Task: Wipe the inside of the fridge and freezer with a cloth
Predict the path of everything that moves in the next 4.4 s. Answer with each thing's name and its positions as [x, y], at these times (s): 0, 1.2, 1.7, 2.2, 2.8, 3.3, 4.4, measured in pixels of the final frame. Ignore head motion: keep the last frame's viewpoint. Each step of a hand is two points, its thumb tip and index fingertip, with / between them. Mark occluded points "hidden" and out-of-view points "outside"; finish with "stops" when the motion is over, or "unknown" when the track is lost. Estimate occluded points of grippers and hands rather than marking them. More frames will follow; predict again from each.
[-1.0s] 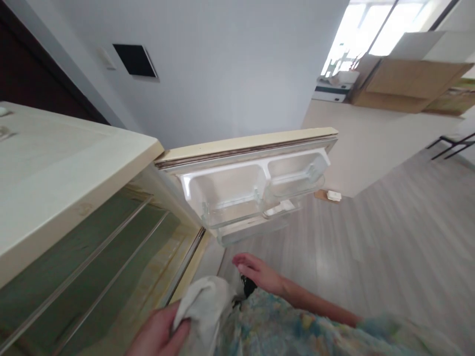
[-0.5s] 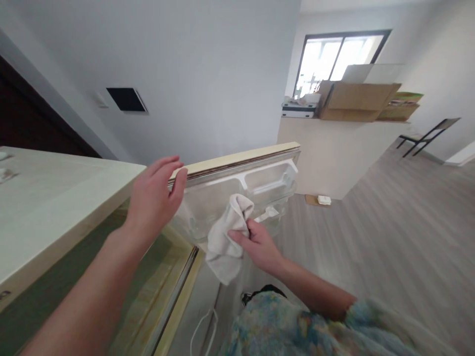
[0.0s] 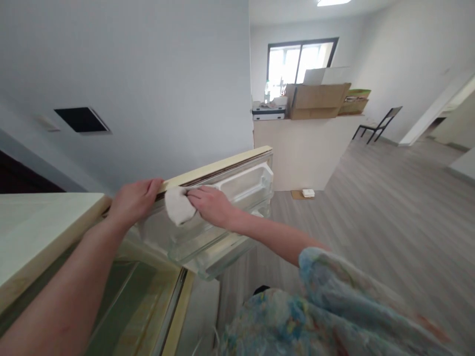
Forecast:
white cleaning cloth: [179, 205] [172, 216] [184, 210] [185, 222] [187, 239] [251, 211] [250, 175]
right hand: [189, 204]/[186, 204] [171, 224]/[169, 222] [184, 217]/[183, 217] unknown

